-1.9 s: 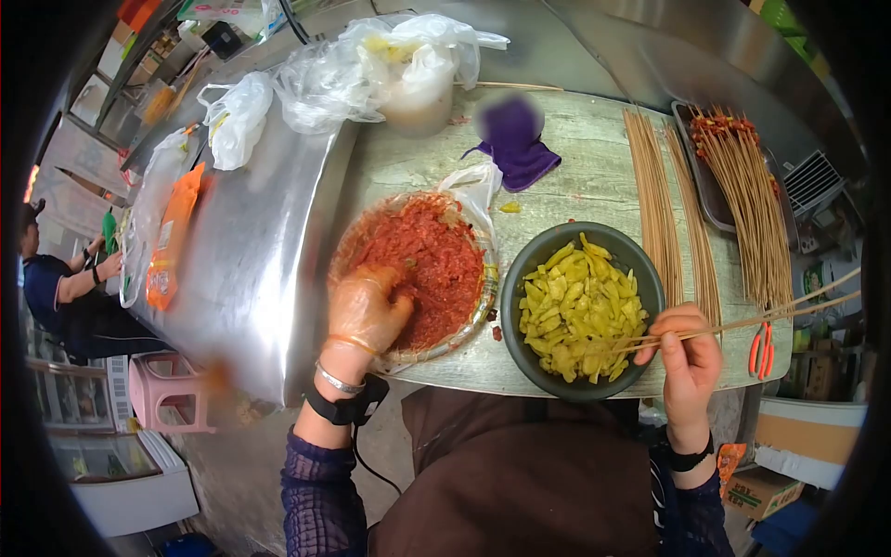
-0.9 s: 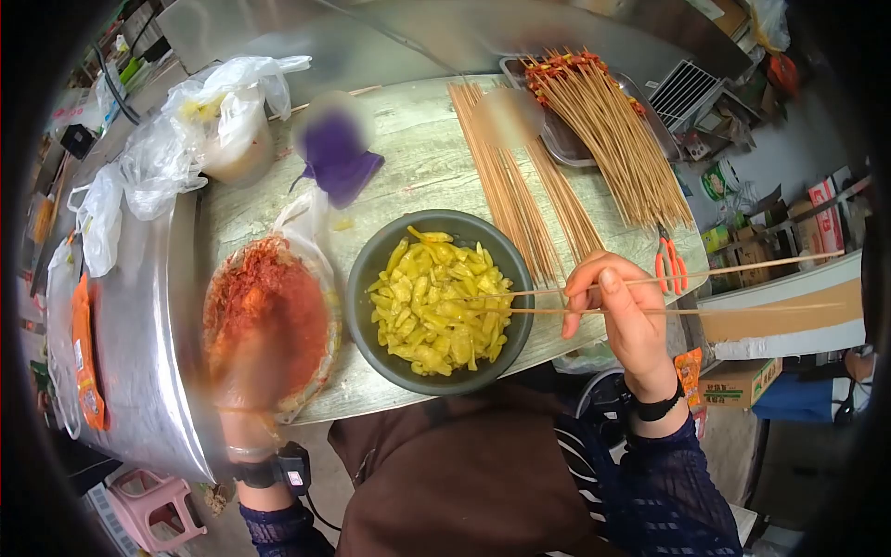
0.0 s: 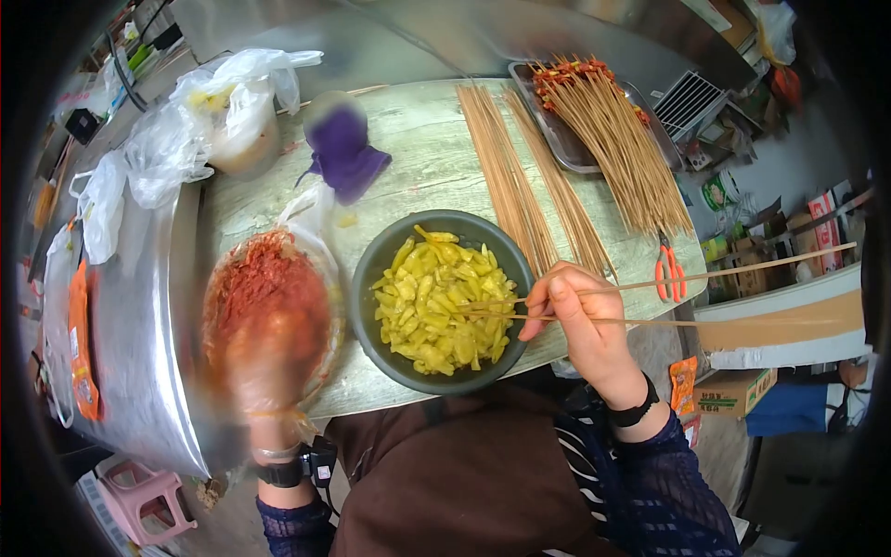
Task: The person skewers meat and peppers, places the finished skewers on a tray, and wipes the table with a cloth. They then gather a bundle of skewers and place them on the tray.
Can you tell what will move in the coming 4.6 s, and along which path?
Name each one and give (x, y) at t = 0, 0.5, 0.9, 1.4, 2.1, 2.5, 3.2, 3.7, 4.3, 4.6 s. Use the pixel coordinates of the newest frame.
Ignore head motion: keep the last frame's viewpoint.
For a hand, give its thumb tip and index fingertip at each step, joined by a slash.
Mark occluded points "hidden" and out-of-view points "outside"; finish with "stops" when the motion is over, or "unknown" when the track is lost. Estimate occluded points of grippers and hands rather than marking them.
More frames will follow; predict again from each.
pair of bamboo skewers: (643, 304) (484, 338) (456, 271) (435, 234) (426, 220) (461, 355) (445, 455) (410, 362) hidden hidden
piece of marinated red meat: hidden (309, 352) (310, 347) (302, 350) (304, 341) (284, 322) (282, 319) (247, 316) hidden hidden
left hand: (289, 333)/(276, 304) (257, 325)/(289, 308) (303, 344)/(300, 313) (301, 354)/(293, 314) (276, 342)/(298, 321) (244, 336)/(264, 311) (261, 326)/(264, 302) (233, 321)/(230, 302) (238, 331)/(219, 300) (243, 335)/(226, 304)
right hand: (555, 282)/(535, 306) (458, 326)/(427, 335) (481, 226)/(442, 266) (408, 204)/(396, 243) (378, 207)/(370, 250) (397, 335)/(382, 340) (320, 408)/(319, 390) (314, 349)/(304, 334) (693, 157)/(678, 138) (666, 150)/(648, 140)

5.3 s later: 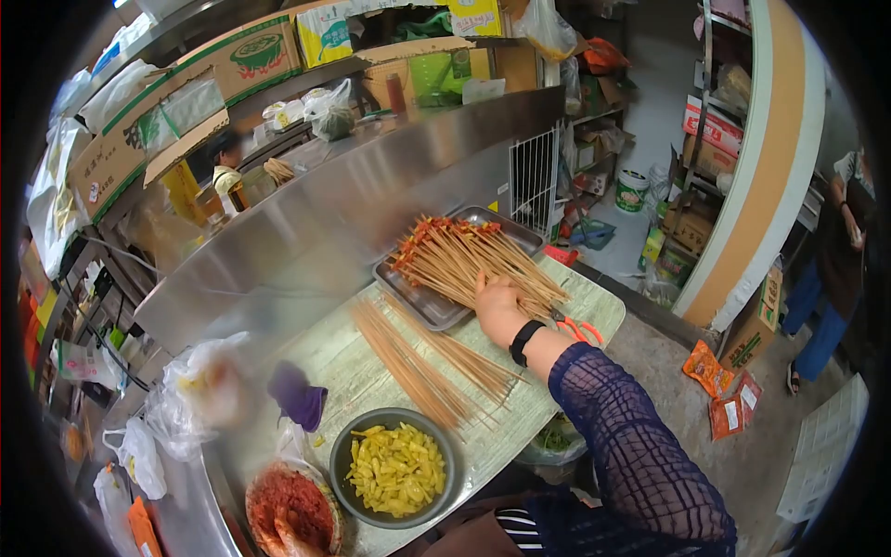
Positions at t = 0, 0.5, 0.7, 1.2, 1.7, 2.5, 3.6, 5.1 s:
green bowl of pickled peppers: (393, 468) (393, 468) (393, 468) (363, 412) (329, 344) stops
purple cloth: (298, 397) (298, 397) (298, 397) (298, 397) (298, 397) (298, 397) (287, 397) (353, 508)
small pickled pepper piece: (317, 440) (317, 440) (317, 440) (317, 440) (317, 440) (293, 351) hidden hidden
right hand: (500, 311)/(483, 270) (482, 308)/(471, 267) (436, 430)/(433, 398) (404, 400)/(396, 391) (329, 412)/(333, 413) (294, 359)/(287, 354) (292, 418)/(280, 404) (352, 525)/(328, 500)

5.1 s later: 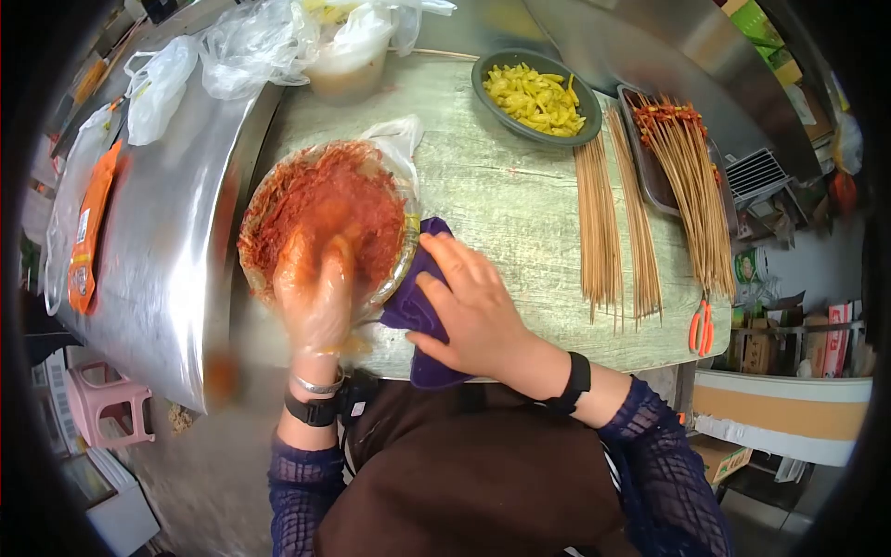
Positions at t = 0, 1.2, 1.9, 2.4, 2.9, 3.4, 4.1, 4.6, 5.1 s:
purple cloth: (429, 304) (611, 365) (665, 377) (652, 382) (649, 386) (672, 395) (798, 364) (575, 173) (447, 142)
left hand: (338, 244)/(334, 215) (342, 245)/(337, 219) (336, 240)/(328, 219) (333, 240)/(328, 219) (335, 242)/(324, 222) (332, 243)/(319, 220) (329, 247)/(313, 221) (344, 249)/(340, 227) (345, 262)/(340, 234)
right hand: (421, 333)/(422, 278) (608, 400)/(611, 377) (692, 368)/(677, 362) (683, 366)/(673, 363) (678, 376)/(670, 378) (712, 385)/(706, 381) (853, 372)/(854, 343) (675, 112)/(634, 97) (447, 168)/(424, 125)

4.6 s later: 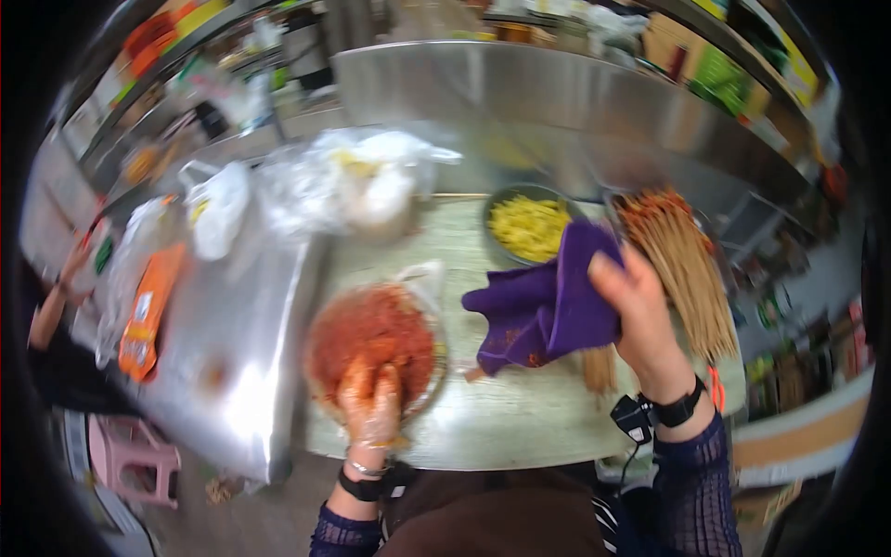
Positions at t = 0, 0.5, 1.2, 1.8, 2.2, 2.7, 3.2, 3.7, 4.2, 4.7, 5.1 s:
purple cloth: (551, 302) (467, 274) (447, 254) (454, 261) stops
left hand: (388, 370)/(385, 354) (390, 380)/(385, 359) (380, 367)/(378, 356) (366, 344)/(368, 323) (365, 312)/(361, 291) (378, 309)/(385, 282) (392, 313)/(387, 290) (422, 321)/(432, 300) (490, 350)/(450, 298) (416, 361)/(420, 334) (444, 370)/(424, 337)
right hand: (598, 255)/(577, 244) (465, 300)/(444, 266) (450, 289)/(438, 252) (413, 429)/(411, 419) (449, 483)/(430, 479) (444, 477)/(431, 478) (451, 419)/(456, 406) (460, 388)/(473, 370) (488, 357)/(452, 374) (458, 369)/(412, 356) (456, 352)/(400, 348)

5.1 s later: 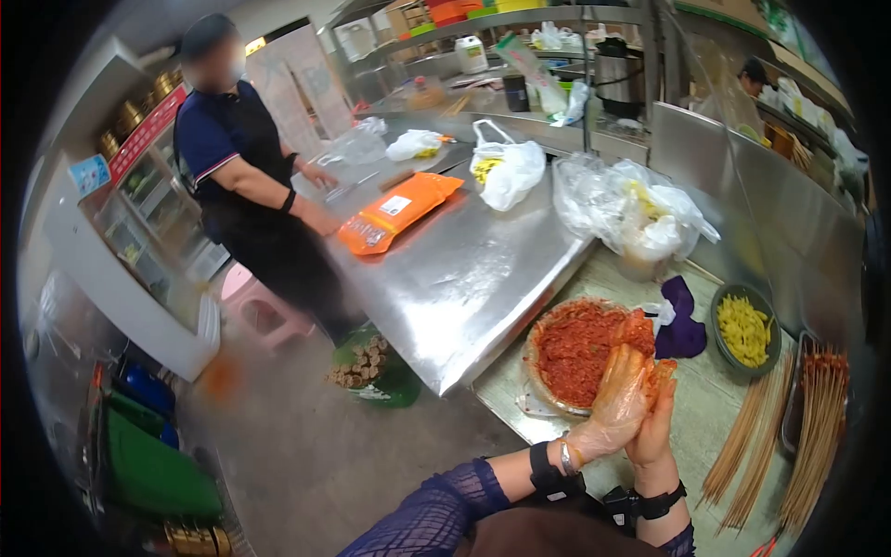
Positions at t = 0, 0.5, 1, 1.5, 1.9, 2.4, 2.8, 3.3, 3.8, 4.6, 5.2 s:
purple cloth: (679, 322) (679, 322) (679, 322) (679, 322) (679, 322) (669, 318) (661, 328) (679, 355) (701, 377) (689, 421) (693, 406)
left hand: (648, 393)/(649, 361) (639, 402)/(637, 338) (568, 405)/(564, 380) (524, 419)/(532, 393) (533, 378)/(572, 342) (585, 366)/(613, 335) (642, 410)/(654, 391) (682, 362)/(709, 372) (681, 359)/(695, 362) (670, 397)/(679, 442) (641, 345)/(680, 374)
right hand: (671, 381)/(633, 358) (666, 393)/(619, 362) (672, 414)/(622, 422) (672, 417)/(626, 429) (725, 418)/(681, 391) (686, 339)/(696, 314) (679, 362)/(682, 356) (684, 403)/(687, 396) (747, 386)/(742, 374) (670, 421)/(678, 415) (735, 399)/(749, 375)

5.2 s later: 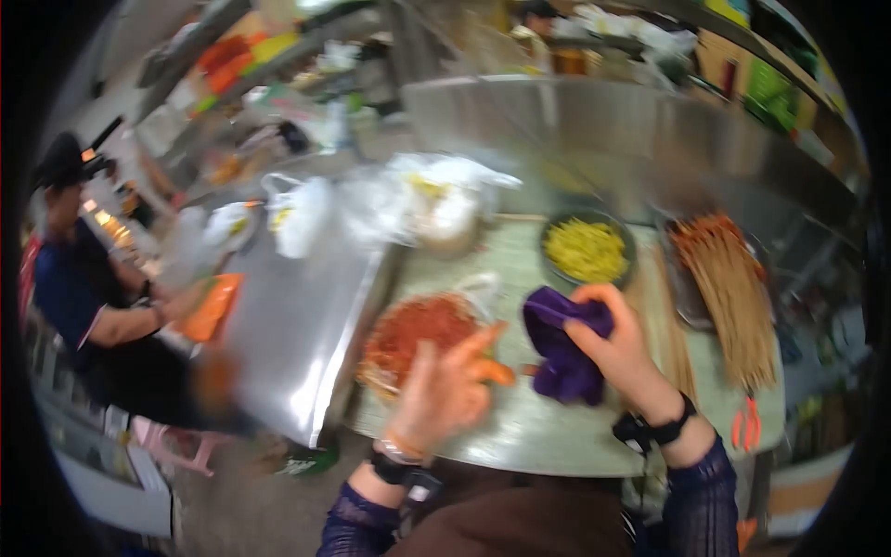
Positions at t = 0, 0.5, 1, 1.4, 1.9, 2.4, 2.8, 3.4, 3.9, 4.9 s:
purple cloth: (564, 343) (546, 383) (543, 381) (538, 343) (515, 392) (523, 311) stops
left hand: (422, 337)/(500, 335) (508, 389)/(534, 415) (441, 375)/(473, 335) (495, 374)/(512, 342) (505, 398)/(519, 378) (417, 312)/(441, 291) (457, 304)/(470, 282) (520, 318)/(531, 287) (565, 310)/(566, 280) (738, 316)/(739, 327)
right hand: (565, 336)/(574, 304) (533, 392)/(539, 373) (553, 409)/(541, 366) (544, 396)/(547, 340) (545, 419)/(540, 386) (516, 365)/(528, 338) (492, 407)/(504, 382) (547, 376)/(557, 368) (539, 442)/(547, 433) (741, 338)/(749, 337)

